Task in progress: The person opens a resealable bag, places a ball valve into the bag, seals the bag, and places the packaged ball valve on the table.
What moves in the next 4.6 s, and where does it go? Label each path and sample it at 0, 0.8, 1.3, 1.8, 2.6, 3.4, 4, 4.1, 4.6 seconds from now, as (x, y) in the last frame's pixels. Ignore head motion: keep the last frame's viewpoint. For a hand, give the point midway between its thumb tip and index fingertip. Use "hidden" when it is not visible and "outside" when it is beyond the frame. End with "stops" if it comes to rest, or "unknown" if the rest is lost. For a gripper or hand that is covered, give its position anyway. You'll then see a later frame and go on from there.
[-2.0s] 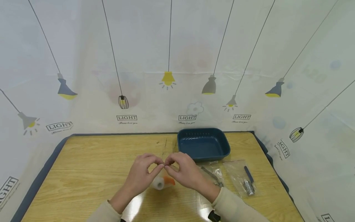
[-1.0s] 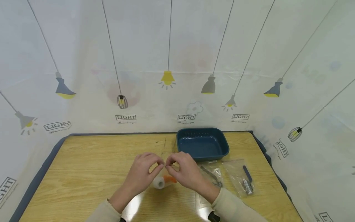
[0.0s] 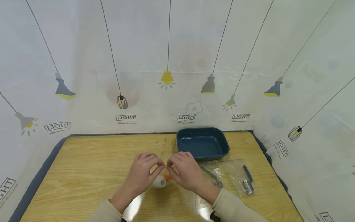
right hand: (169, 164) (171, 164) (173, 165) (174, 167) (178, 167) (180, 168) (182, 167) stops

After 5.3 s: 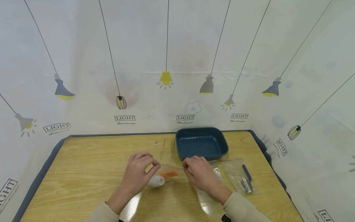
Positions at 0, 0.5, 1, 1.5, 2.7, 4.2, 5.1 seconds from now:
clear resealable bag containing a white ball valve with an orange handle: (164, 176) (160, 177) (160, 177) (160, 177) (158, 178) (154, 178) (158, 190)
left hand: (161, 164) (161, 165) (161, 163) (161, 164) (153, 163) (151, 162) (138, 163)
right hand: (183, 166) (162, 164) (162, 163) (166, 164) (183, 166) (165, 171) (167, 176)

